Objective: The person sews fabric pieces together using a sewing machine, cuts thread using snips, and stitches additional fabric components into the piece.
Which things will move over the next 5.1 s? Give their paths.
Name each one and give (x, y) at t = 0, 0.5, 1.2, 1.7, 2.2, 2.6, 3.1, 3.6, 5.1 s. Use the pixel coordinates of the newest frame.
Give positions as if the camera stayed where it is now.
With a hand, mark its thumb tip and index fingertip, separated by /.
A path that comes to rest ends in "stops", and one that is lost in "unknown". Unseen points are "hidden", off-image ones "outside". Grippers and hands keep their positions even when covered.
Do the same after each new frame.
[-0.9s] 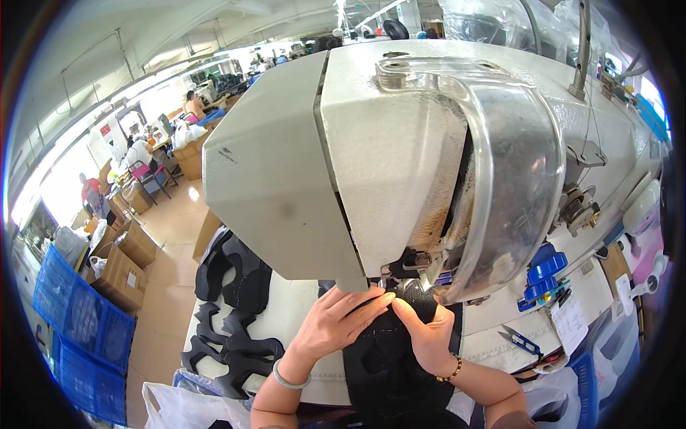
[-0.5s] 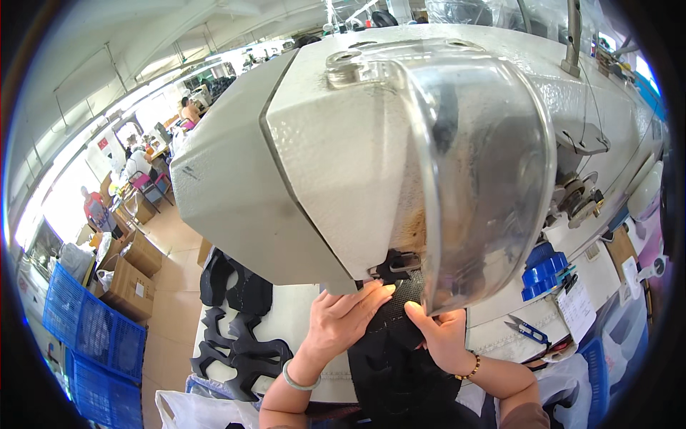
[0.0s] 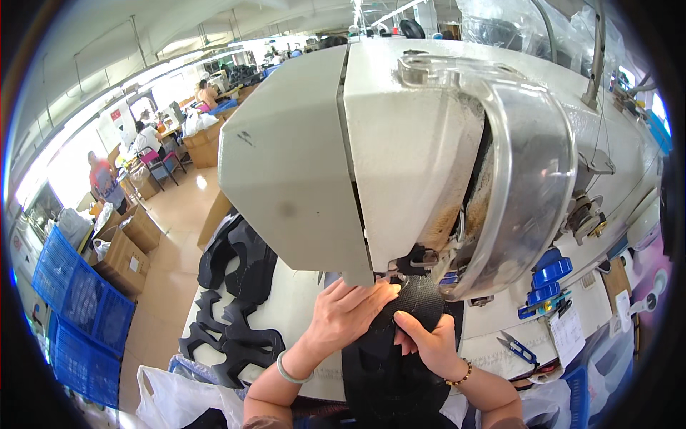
black mesh shoe upper: (405, 311) (401, 322) (402, 316) (399, 319) (386, 322) (385, 315) (393, 317) (410, 336) (414, 331)
left hand: (383, 300)/(387, 288) (383, 305)/(397, 292) (377, 316)/(393, 296) (385, 310)/(400, 294) (369, 307)/(389, 292) (362, 308)/(389, 293) (372, 311)/(392, 287) (393, 315)/(400, 284) (385, 331)/(402, 328)
right hand: (400, 316)/(398, 335) (421, 306)/(420, 323) (388, 337)/(384, 340) (400, 321)/(396, 326) (411, 316)/(407, 317) (389, 324)/(380, 355) (392, 332)/(377, 332) (424, 312)/(412, 310) (452, 310)/(471, 314)

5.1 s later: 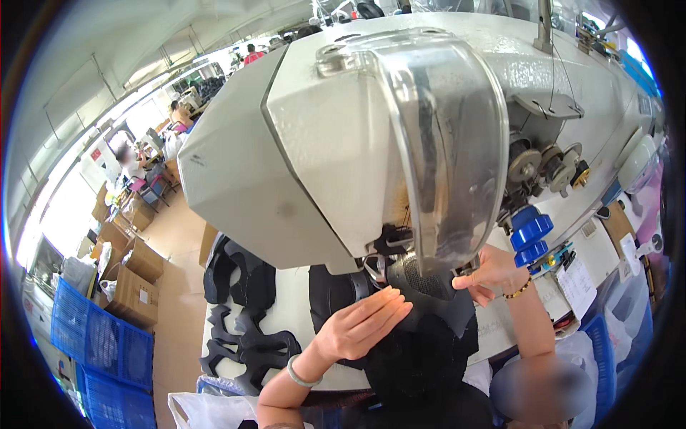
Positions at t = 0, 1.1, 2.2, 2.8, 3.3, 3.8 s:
black mesh shoe upper: (416, 306) (414, 301) (422, 320) (426, 314) stops
left hand: (387, 311)/(403, 305) (381, 293)/(386, 274) (390, 309)/(393, 291) (395, 286)/(399, 273) (397, 280)/(397, 271) (389, 282)/(390, 275)
right hand: (451, 279)/(471, 280) (437, 279)/(432, 269) (427, 276)/(421, 280) (438, 272)/(438, 254) (445, 258)/(446, 239) (464, 262)/(459, 254)

